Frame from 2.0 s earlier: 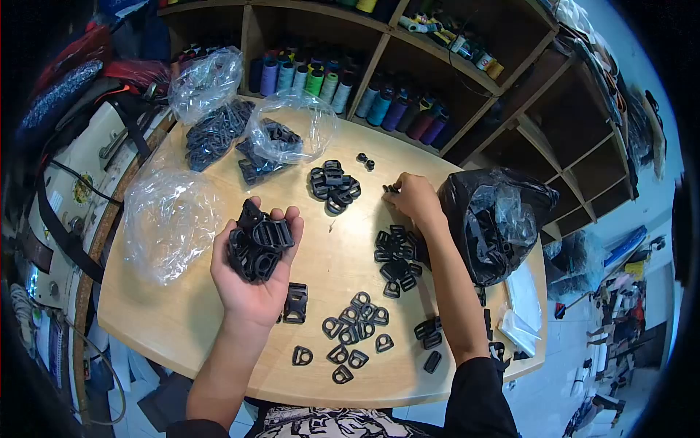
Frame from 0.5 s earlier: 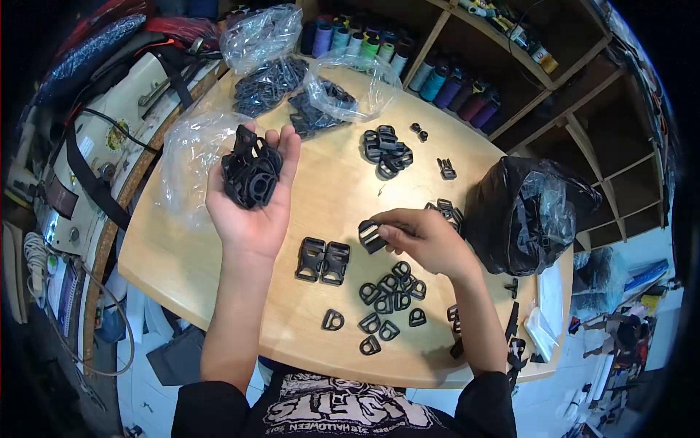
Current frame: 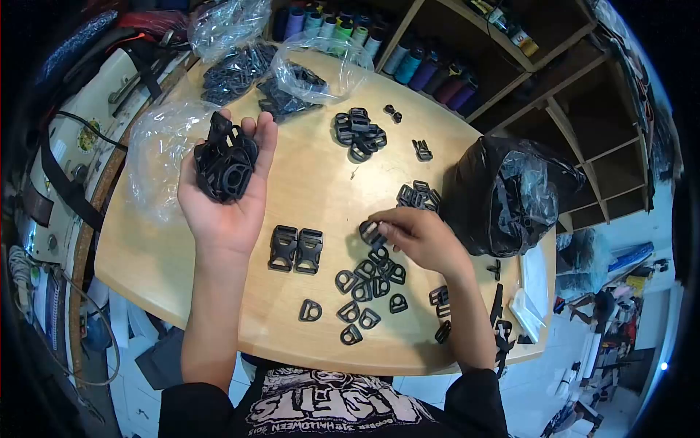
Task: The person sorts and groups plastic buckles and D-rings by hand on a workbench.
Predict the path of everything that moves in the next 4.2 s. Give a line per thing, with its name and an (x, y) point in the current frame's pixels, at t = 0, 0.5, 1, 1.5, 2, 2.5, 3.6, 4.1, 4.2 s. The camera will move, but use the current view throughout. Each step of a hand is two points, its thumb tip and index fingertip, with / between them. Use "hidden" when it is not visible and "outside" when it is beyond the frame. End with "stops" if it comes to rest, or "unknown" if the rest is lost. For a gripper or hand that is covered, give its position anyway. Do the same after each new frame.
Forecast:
handful of mixed black plastic fittings: (225, 160) (229, 161) (256, 169) (259, 175) (272, 178) (285, 181) (297, 188) stops
black ladder-lock buckle: (373, 233) (374, 120) hidden hidden hidden hidden hidden hidden hidden
black plastic D-ring: hidden hidden hidden (268, 202) (363, 289) hidden hidden hidden hidden
left hand: (197, 146)/(225, 115) (200, 144)/(228, 115) (226, 146)/(262, 121) (232, 149)/(268, 127) unknown
right hand: (384, 229)/(374, 219) (378, 113)/(378, 111) (308, 162)/(310, 131) (281, 216)/(283, 179) (369, 303)/(361, 280) (330, 213)/(333, 179) (384, 257)/(384, 259) (343, 237)/(347, 205) (324, 224)/(325, 194)

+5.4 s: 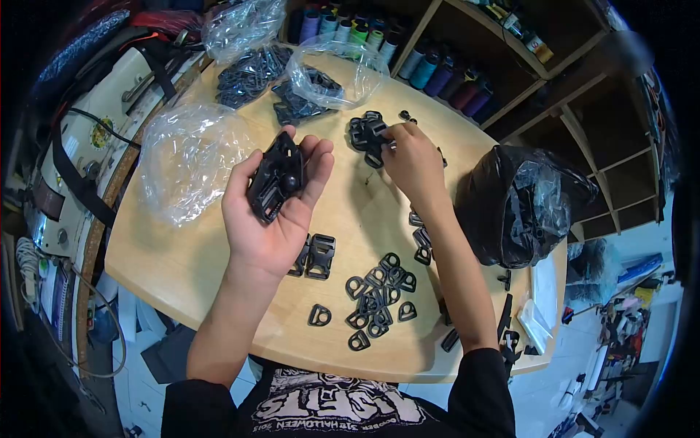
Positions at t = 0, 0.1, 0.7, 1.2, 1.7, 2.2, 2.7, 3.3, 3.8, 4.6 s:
handful of mixed black plastic fittings: (277, 177) (279, 179) (302, 189) (286, 195) (290, 196) (302, 200) (289, 184) (301, 187) (315, 190) (303, 187)
black side-release buckle: hidden hidden (316, 167) (345, 163) (329, 219) stops
black ladder-lock buckle: hidden hidden hidden hidden hidden hidden (286, 188) (296, 193) (337, 148) (386, 144)
left hand: (257, 154)/(289, 130) (258, 155)/(290, 132) (280, 161)/(322, 147) (263, 156)/(296, 141) (262, 155)/(300, 143) (292, 164)/(320, 156) (279, 162)/(302, 150) (281, 163)/(317, 151) (286, 165)/(326, 155) (286, 167)/(321, 148)
right hand: (387, 144)/(391, 137) (389, 141)/(391, 134) (338, 184)/(326, 153) (370, 173)/(369, 164) (343, 205)/(345, 191) (336, 240)/(314, 222) (419, 132)/(424, 120) (387, 135)/(379, 118) (347, 164)/(346, 147) (394, 180)/(396, 173)

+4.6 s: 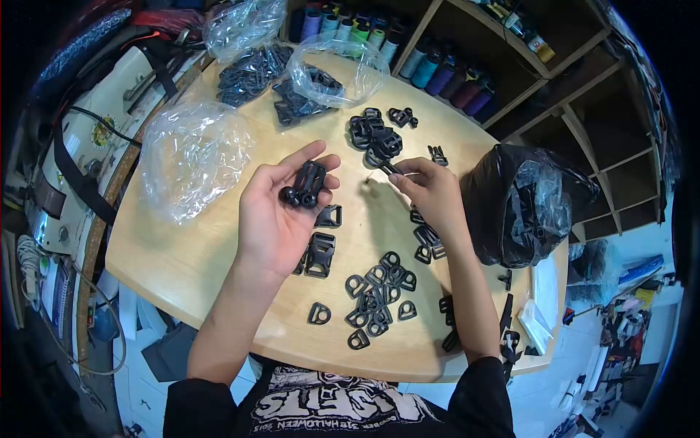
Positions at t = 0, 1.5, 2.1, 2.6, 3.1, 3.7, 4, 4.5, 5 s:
handful of mixed black plastic fittings: (303, 185) (325, 220) hidden hidden hidden hidden hidden hidden hidden
black strap slider: (311, 176) (437, 207) hidden hidden hidden hidden hidden hidden hidden
left hand: (286, 164)/(321, 146) (332, 200)/(355, 175) (372, 221)/(388, 202) (368, 218)/(382, 191) (369, 222)/(379, 189) (366, 217)/(380, 183) (350, 206)/(361, 172) (254, 148)/(265, 118) (260, 148)/(270, 119)
right hand: (394, 178)/(397, 172) (451, 212)/(450, 205) (369, 215)/(343, 212) (433, 143)/(422, 141) (412, 103)/(416, 106) (414, 111)/(418, 109) (428, 116)/(431, 114) (421, 111)/(429, 117) (423, 105)/(433, 110)

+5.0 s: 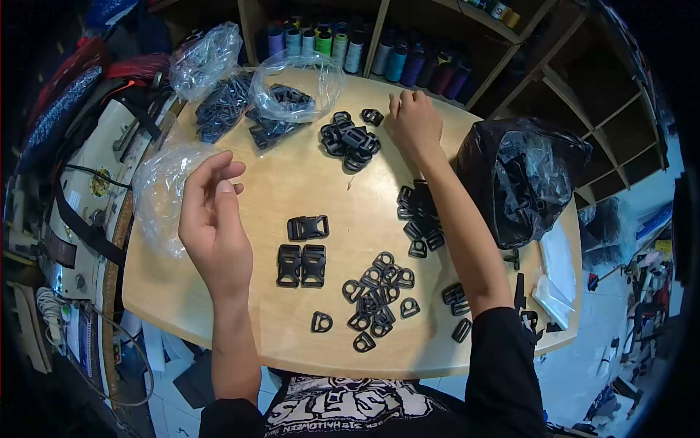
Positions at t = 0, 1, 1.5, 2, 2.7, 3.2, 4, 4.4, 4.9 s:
bunch of black ladder-lock buckles: (349, 141) (336, 136) (331, 138) (325, 139) (318, 138) (310, 120) (162, 193) (175, 218) (175, 218)
clear plastic bag: (166, 195) (186, 194) (189, 195) (189, 196) (193, 198) (192, 198) (178, 204) (169, 203) (182, 204)
left hand: (223, 182)/(228, 153) (153, 204)/(130, 191) (161, 203)/(136, 194) (161, 204)/(138, 195) (165, 204)/(144, 194) (164, 205)/(143, 196) (143, 213)/(147, 197) (137, 222)/(145, 207) (144, 222)/(147, 204)
right hand: (391, 100)/(404, 102) (316, 147)/(325, 129) (312, 150)/(318, 127) (307, 149)/(314, 131) (307, 150)/(306, 130) (300, 128)/(306, 111) (150, 197)/(159, 173) (195, 163)/(205, 163) (341, 117)/(351, 108)

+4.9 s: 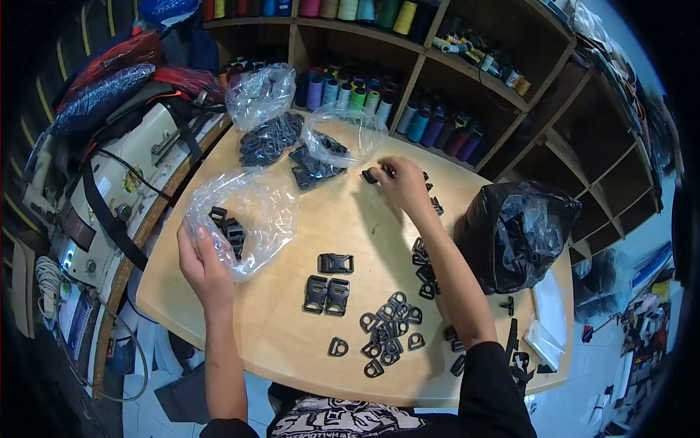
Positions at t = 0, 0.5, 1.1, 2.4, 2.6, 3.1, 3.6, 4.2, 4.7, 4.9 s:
bunch of black ladder-lock buckles: (229, 231) (229, 231) (229, 231) (216, 236) (217, 214) (234, 214) stops
clear plastic bag: (241, 221) (239, 222) (239, 223) (211, 201) (199, 174) (220, 172) (221, 162) (248, 166) stops
left hand: (199, 228)/(202, 213) (198, 230)/(201, 217) (202, 231)/(204, 215) (184, 199)/(171, 184) (157, 185)/(145, 173) (236, 172)/(243, 162) (219, 185)/(224, 177) (345, 184)/(362, 165) (432, 258)/(450, 235) (431, 246)/(446, 222)
right hand: (375, 172)/(383, 165) (356, 175)/(361, 167) (367, 186)/(367, 178) (244, 181)/(256, 165) (247, 149)/(254, 129) (248, 165)/(265, 154) (240, 150)/(260, 147) (429, 165)/(432, 159) (522, 236)/(526, 225) (532, 221)/(530, 217)

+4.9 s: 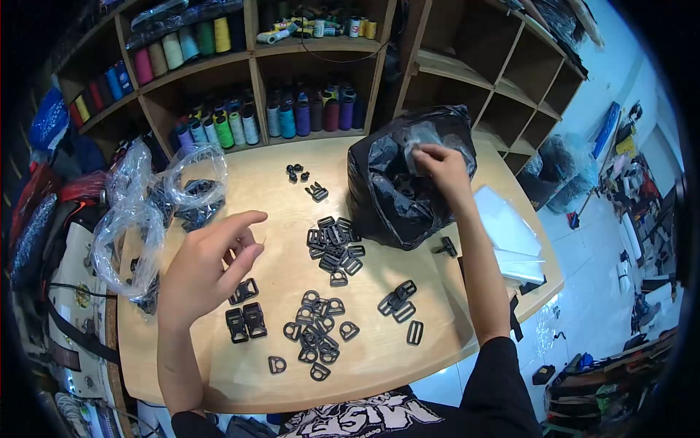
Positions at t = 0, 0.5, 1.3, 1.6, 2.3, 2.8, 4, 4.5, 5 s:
small white label: (418, 151) (465, 244) hidden hidden hidden hidden hidden hidden hidden
black plastic snap hook: (445, 246) (445, 246) (445, 246) (445, 246) hidden hidden (257, 204) stops
handful of black buckles and straps: hidden hidden hidden hidden hidden hidden (432, 149) (433, 153) (340, 214)
left hand: (257, 251)/(262, 221) (251, 244)/(262, 213) (244, 236)/(251, 206) (280, 245)/(290, 217) (429, 271)/(433, 263) (448, 255)/(451, 241) (255, 210)/(252, 203) (262, 206)/(261, 196) (308, 219)/(321, 225)
right hand: (414, 154)/(415, 150) (469, 241)/(458, 233) (395, 188)/(396, 160) (396, 189)/(397, 170) (394, 171)/(388, 160) (391, 171)/(390, 165) (425, 136)/(416, 126) (433, 145)/(422, 127) (333, 206)/(318, 186)

